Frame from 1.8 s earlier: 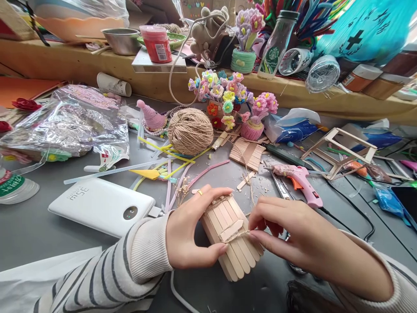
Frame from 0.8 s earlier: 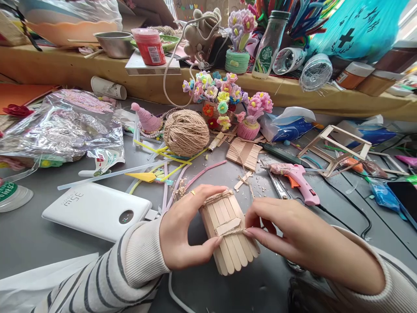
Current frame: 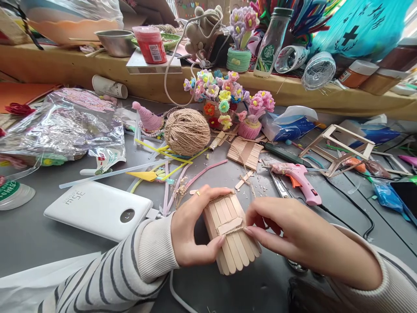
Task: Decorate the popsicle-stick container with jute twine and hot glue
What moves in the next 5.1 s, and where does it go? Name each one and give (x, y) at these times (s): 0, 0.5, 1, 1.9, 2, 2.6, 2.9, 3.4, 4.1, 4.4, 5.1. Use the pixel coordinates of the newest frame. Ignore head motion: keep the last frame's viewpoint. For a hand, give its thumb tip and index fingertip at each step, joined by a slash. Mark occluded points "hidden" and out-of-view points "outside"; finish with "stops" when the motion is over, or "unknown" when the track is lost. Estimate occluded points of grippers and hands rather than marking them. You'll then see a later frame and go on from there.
left hand: (218, 239)/(230, 193) (220, 239)/(230, 193) (221, 239)/(230, 193) (220, 240)/(230, 193) (220, 239)/(229, 194) (220, 240)/(229, 194) (220, 240)/(229, 193) (222, 240)/(229, 194) (223, 242)/(228, 188) (228, 247)/(231, 193) (222, 229)/(221, 210)
right hand: (252, 228)/(253, 235) (251, 226)/(254, 231) (250, 225)/(254, 232) (247, 233)/(239, 213) (243, 232)/(236, 212) (242, 232)/(241, 220) (243, 231)/(244, 221) (238, 235)/(233, 217) (240, 233)/(237, 214) (243, 235)/(239, 217) (241, 231)/(236, 220)

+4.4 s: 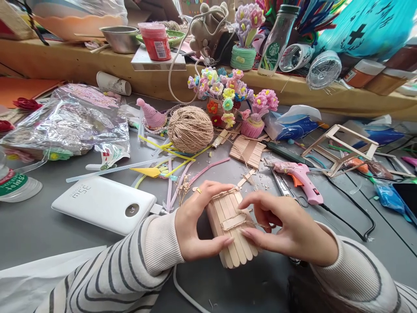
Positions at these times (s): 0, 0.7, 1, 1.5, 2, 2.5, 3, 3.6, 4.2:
left hand: (231, 242)/(235, 190) (224, 225)/(224, 206) (227, 226)/(228, 216) (224, 224)/(226, 214) (227, 223)/(227, 219) (221, 228)/(214, 209) (223, 226)/(222, 212) (224, 224)/(223, 214) (224, 224)/(211, 197)
right hand: (246, 231)/(242, 213) (243, 227)/(239, 217) (243, 225)/(240, 217) (240, 227)/(238, 217) stops

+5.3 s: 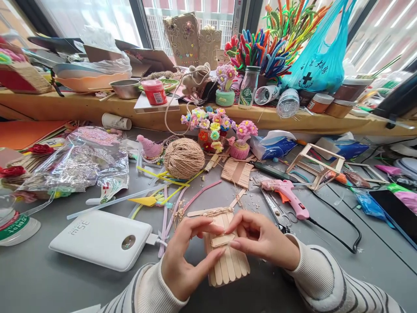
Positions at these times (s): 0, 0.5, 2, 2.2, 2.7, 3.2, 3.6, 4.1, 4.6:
strand of jute twine: (229, 243) (234, 240) (237, 237) stops
left hand: (217, 245)/(212, 223) (217, 242)/(211, 225) (224, 239)/(220, 224) (225, 240)/(220, 224) (226, 238)/(221, 220) (227, 240)/(222, 220) (228, 240)/(221, 222) stops
right hand: (227, 247)/(227, 237) (236, 248)/(230, 233) (243, 238)/(244, 240) (243, 238)/(243, 241) (244, 240)/(242, 239) (243, 242)/(244, 244) stops

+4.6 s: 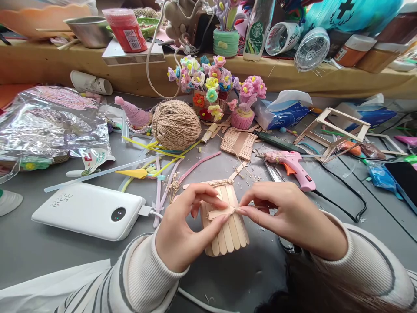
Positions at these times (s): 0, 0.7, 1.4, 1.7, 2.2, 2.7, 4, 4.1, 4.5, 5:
strand of jute twine: (236, 210) (238, 212) (250, 224) (248, 227) (249, 227) (261, 233) (258, 233) stops
pink hot glue gun: (293, 163) (293, 163) (293, 163) (293, 163) (293, 163) (287, 159) (293, 188) (292, 190) (291, 195) (293, 198)
right hand: (241, 212)/(243, 213) (244, 214)/(245, 216) (268, 234)/(269, 241) (266, 235)/(264, 247) (263, 248)/(258, 247) (280, 165)/(291, 173) (284, 199)/(301, 208) (282, 200)/(301, 209) (282, 203)/(300, 215) (279, 205)/(296, 210)

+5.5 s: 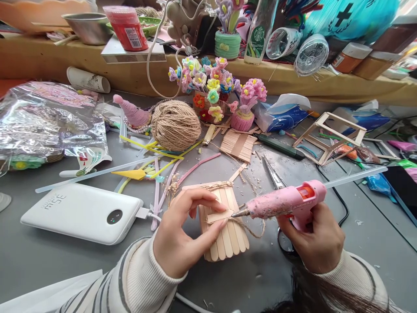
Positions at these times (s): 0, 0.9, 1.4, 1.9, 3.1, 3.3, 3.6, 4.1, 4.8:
right hand: (281, 209)/(292, 205) (281, 210)/(293, 207) (283, 211)/(294, 206) (284, 209)/(298, 218) (287, 209)/(302, 221) (287, 209)/(300, 219) (286, 210)/(298, 215) (287, 210)/(302, 222) (286, 210)/(298, 214)

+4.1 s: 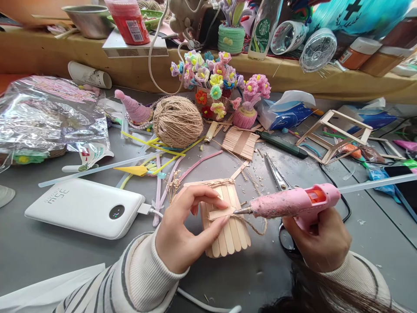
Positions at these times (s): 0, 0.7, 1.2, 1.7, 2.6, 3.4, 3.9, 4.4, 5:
pink hot glue gun: (302, 203) (304, 203) (306, 204) (310, 206) (311, 208) (310, 209) (309, 208) (307, 199) (302, 156)
right hand: (289, 209)/(304, 221) (288, 209)/(300, 213) (290, 209)/(299, 209) (289, 209)/(301, 199) (290, 210)/(301, 194) (290, 211)/(301, 196) (290, 210)/(300, 195) (287, 205)/(301, 203) (291, 166)/(306, 175)

